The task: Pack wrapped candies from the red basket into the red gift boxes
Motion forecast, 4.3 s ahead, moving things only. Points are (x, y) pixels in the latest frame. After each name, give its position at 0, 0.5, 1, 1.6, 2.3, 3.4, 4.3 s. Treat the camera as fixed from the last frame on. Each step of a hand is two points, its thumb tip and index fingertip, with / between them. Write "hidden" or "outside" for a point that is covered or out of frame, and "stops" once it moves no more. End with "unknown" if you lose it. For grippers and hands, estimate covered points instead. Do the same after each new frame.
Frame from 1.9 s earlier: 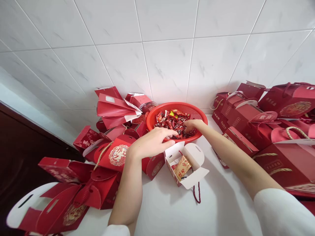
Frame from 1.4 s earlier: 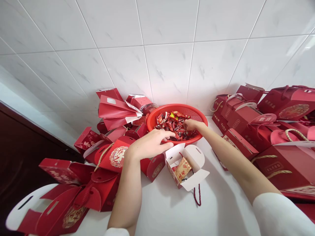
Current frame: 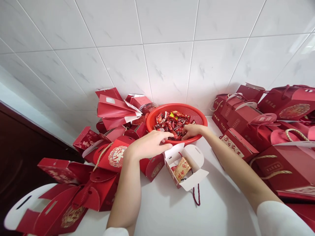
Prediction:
small red gift box with dark red cord: (184, 168) (184, 168) (184, 168) (184, 168) (184, 168) (183, 169) (199, 185)
left hand: (171, 146)/(173, 135) (172, 145)/(174, 136) (171, 144)/(174, 136) (171, 144)/(174, 136) (171, 150)/(173, 149) (175, 170)/(177, 158) (202, 188)/(197, 162)
right hand: (182, 140)/(186, 140) (181, 130)/(185, 129) (182, 128)/(182, 130) (186, 133)/(186, 134) (195, 159)/(195, 154) (191, 168)/(189, 149) (212, 186)/(205, 166)

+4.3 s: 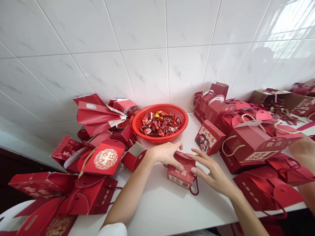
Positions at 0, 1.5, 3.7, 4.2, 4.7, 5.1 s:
small red gift box with round gold emblem: (135, 157) (135, 157) (135, 157) (135, 157) (135, 157) (140, 164)
left hand: (183, 172)/(180, 153) (184, 152)/(178, 145) (179, 149)/(185, 143) (142, 131)/(145, 122) (135, 147)/(138, 150) (130, 151)/(143, 145)
right hand: (192, 168)/(186, 154) (200, 151)/(197, 150) unknown

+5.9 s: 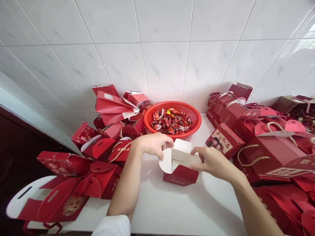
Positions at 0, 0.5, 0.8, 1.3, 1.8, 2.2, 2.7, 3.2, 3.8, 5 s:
small red gift box with round gold emblem: (181, 167) (182, 170) (184, 169) (180, 159) stops
left hand: (161, 160)/(172, 150) (177, 162)/(187, 149) (180, 185)/(189, 161) (173, 160)/(185, 152) (172, 131)/(175, 127) (172, 133)/(173, 133) (171, 138)/(174, 128) (175, 131)/(178, 123) (174, 119)/(173, 113) (169, 119)/(172, 117)
right hand: (187, 166)/(190, 158) (189, 192)/(185, 147) (192, 185)/(192, 149) (187, 129)/(189, 128) (176, 138)/(171, 127) (176, 137)/(171, 130) (182, 120)/(179, 115) (176, 115)/(175, 117) (175, 113)/(175, 116) (178, 112)/(179, 110)

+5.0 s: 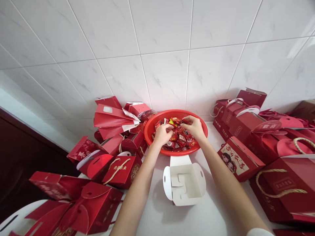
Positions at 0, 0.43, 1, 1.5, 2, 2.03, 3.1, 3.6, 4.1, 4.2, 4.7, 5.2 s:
left hand: (171, 131)/(175, 129) (174, 153)/(175, 148) (178, 143)/(176, 144) (179, 128)/(179, 123) (180, 125)/(179, 127) (180, 125)/(179, 127) (175, 127)/(178, 133) unknown
right hand: (181, 124)/(182, 121) (183, 122)/(184, 122) (184, 122)/(186, 121) (187, 117)/(186, 121) (185, 118)/(184, 122) (185, 118)/(184, 122) (188, 117)/(188, 119) stops

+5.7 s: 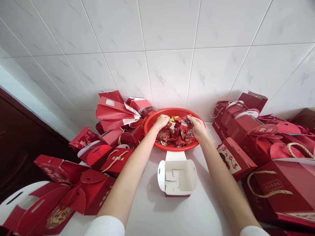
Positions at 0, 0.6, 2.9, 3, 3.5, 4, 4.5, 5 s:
left hand: (168, 120)/(169, 123) (167, 121)/(168, 124) (168, 148)/(170, 147) (167, 149)/(168, 148) (171, 143)/(176, 146) (175, 134)/(174, 136) (175, 126)/(174, 129) (174, 125)/(174, 127)

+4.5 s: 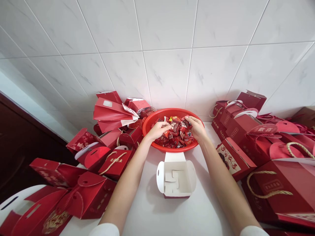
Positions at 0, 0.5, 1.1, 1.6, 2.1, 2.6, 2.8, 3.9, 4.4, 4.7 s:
small red gift box with round gold emblem: (176, 178) (176, 178) (176, 178) (176, 178) (176, 178) (178, 185) (179, 185) (200, 201) (200, 205) (198, 202)
red wrapped candy: hidden (181, 120) (183, 138) (181, 177) (181, 177) (181, 177) hidden hidden hidden hidden
red wrapped candy: hidden hidden (174, 154) (171, 152) (173, 184) (173, 184) hidden hidden hidden hidden
left hand: (174, 127)/(173, 129) (173, 126)/(173, 128) (177, 163)/(182, 159) (168, 157)/(172, 157) (165, 161)/(167, 162) (166, 173)/(167, 166) (164, 175)/(169, 167) (190, 188)/(206, 161) (190, 209)/(192, 186) (191, 221)/(192, 192)
right hand: (184, 116)/(185, 120) (182, 117)/(181, 120) (183, 140)/(180, 142) (176, 159)/(174, 160) (180, 159)/(179, 156) (193, 198)/(196, 171) (194, 180)/(200, 173) (211, 181)/(215, 185) (211, 183)/(208, 177) (205, 190)/(204, 184)

